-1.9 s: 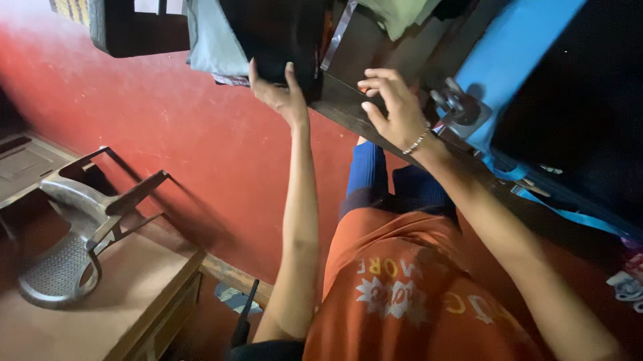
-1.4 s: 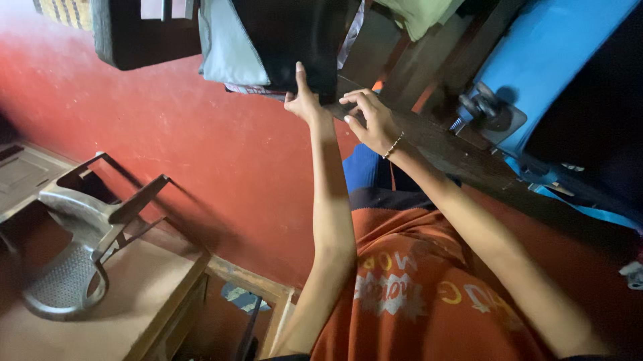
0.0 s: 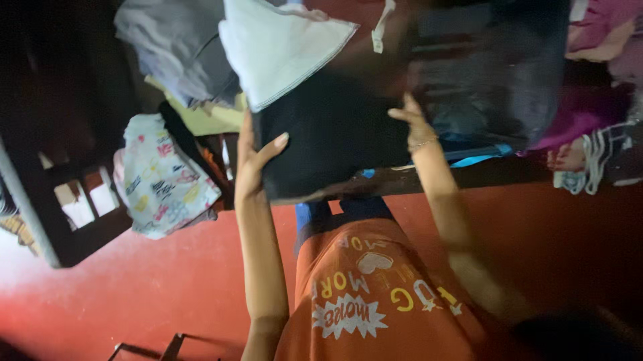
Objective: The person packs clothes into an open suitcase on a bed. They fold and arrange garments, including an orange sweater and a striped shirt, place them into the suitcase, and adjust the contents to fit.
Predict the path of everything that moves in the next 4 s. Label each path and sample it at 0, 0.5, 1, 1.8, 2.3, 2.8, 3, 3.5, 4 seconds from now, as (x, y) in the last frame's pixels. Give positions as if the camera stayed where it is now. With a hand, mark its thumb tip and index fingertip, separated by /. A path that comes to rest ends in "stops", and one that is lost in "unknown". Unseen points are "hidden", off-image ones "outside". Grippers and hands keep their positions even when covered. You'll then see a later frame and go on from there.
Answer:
black and light grey garment: (327, 100) (367, 74) (368, 78) (364, 94) (361, 106) hidden hidden hidden hidden
white graffiti-print garment: (166, 178) (166, 178) (166, 178) (166, 178) (166, 178) (166, 178) (166, 178) (183, 186) (184, 186)
left hand: (285, 140)/(260, 101) (327, 96)/(305, 59) (310, 78)/(300, 73) (329, 96)/(323, 51) (357, 90)/(322, 59) (247, 163)/(233, 155) (207, 195)/(187, 207) (209, 204)/(211, 217) (217, 193)/(223, 203)
right hand: (388, 111)/(394, 86) (396, 76)/(434, 42) (388, 54)/(440, 10) unknown

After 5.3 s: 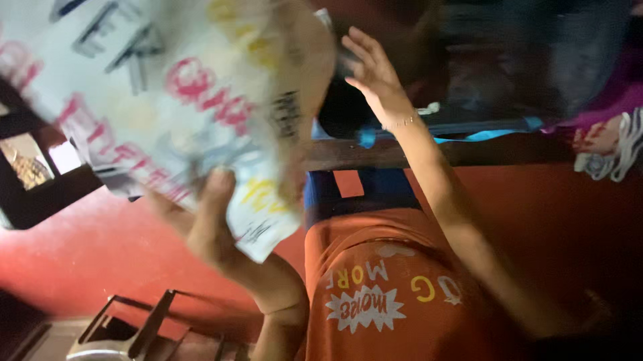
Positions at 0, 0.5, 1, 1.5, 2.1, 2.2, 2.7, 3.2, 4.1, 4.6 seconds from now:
white graffiti-print garment: (181, 95) (393, 49) (397, 62) (375, 70) (371, 77) (369, 76) (375, 71) (352, 72) stops
left hand: (226, 187)/(162, 160) (339, 45)/(329, 20) (358, 71)/(333, 44) (319, 89)/(298, 58) (324, 83)/(326, 47) (325, 81)/(330, 50) (343, 82)/(330, 44) (317, 127)/(300, 109) (185, 143)/(176, 165) (149, 144)/(156, 150)
right hand: (357, 70)/(353, 35) (453, 19)/(443, 9) (416, 58)/(430, 43) (422, 90)/(437, 65) (391, 114)/(357, 85) (388, 104)/(355, 80) (384, 111)/(362, 75) (415, 105)/(413, 79) (295, 157)/(284, 150) (294, 158)/(286, 153)

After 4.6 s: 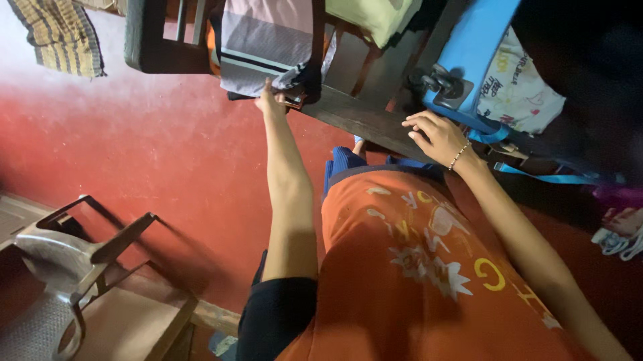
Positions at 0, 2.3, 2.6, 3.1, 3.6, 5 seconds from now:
grey and pink striped shirt: (266, 45) outside (517, 171) (513, 167) (518, 167) (535, 139)
left hand: (263, 63)/(259, 72) (459, 44)/(501, 50) (424, 159)/(441, 156) (435, 137)/(424, 122) (465, 117)/(471, 95) (467, 163)/(461, 147)
right hand: (412, 134)/(407, 126) outside (553, 195)/(567, 181) (576, 187)/(561, 179) (528, 142)/(569, 117) (509, 141)/(503, 132)

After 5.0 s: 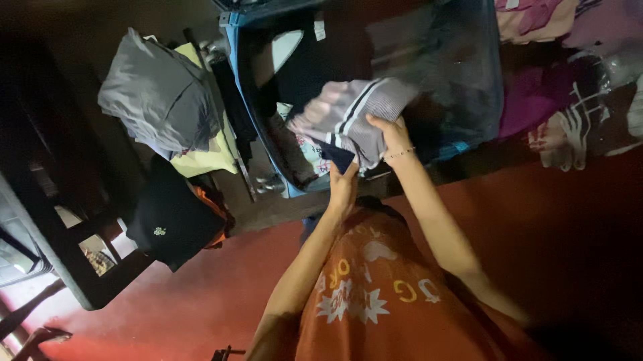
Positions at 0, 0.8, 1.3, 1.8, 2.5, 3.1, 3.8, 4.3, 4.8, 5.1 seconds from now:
grey and pink striped shirt: (354, 118) (410, 100) (331, 78) (325, 74) (333, 64) (334, 69) stops
black garment with small flower motif: (173, 219) (173, 219) (173, 219) (173, 219) (173, 219) (173, 219) (173, 219) (161, 223) (140, 226) (84, 253)
left hand: (355, 155)/(347, 144) (357, 117)/(370, 118) (285, 106)/(257, 91) (280, 121)/(253, 109) (303, 87)/(282, 70) (336, 113)/(321, 90) (224, 202)/(197, 210) (210, 205)/(211, 206) (186, 216)/(178, 216) (144, 224)/(126, 216)
right hand: (368, 117)/(368, 109) (449, 117)/(460, 97) (357, 89)/(367, 63) (359, 92)/(373, 64) (325, 111)/(329, 80) (350, 158)/(339, 125) (278, 191)/(271, 189) (275, 202)/(267, 202) (274, 198)/(269, 197) (277, 177)/(271, 173)

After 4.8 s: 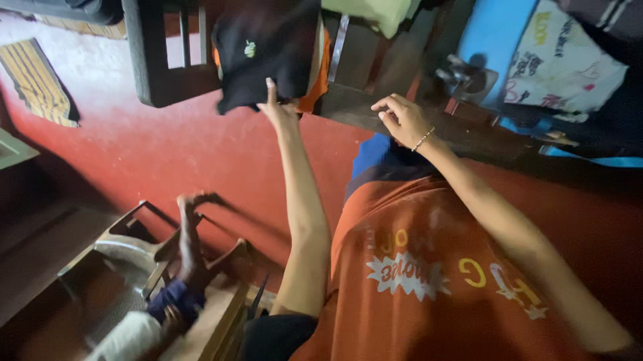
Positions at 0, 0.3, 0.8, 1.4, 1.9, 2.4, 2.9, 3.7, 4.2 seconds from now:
black garment with small flower motif: (267, 55) (249, 40) outside (579, 143) outside outside outside (633, 74) (595, 66)
left hand: (267, 75)/(252, 69) (241, 55)/(220, 31) (495, 144)/(534, 78) (523, 161)/(545, 124) (528, 119)/(522, 63) (560, 73)/(539, 59) (526, 25)/outside (484, 62)/(448, 39) (472, 41)/(433, 47)
right hand: (381, 113)/(377, 108) (402, 92)/(399, 83) (590, 72)/(534, 57) (565, 135)/(559, 124) outside outside outside (558, 79)/(588, 51) (512, 113)/(530, 101)

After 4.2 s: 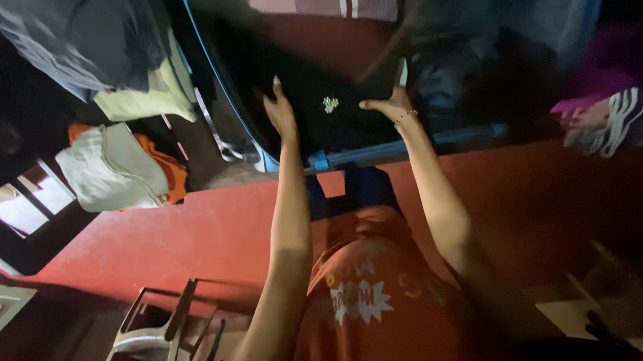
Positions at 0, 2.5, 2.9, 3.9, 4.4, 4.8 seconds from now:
black garment with small flower motif: (332, 80) hidden (314, 32) (309, 18) (298, 33) (298, 33)

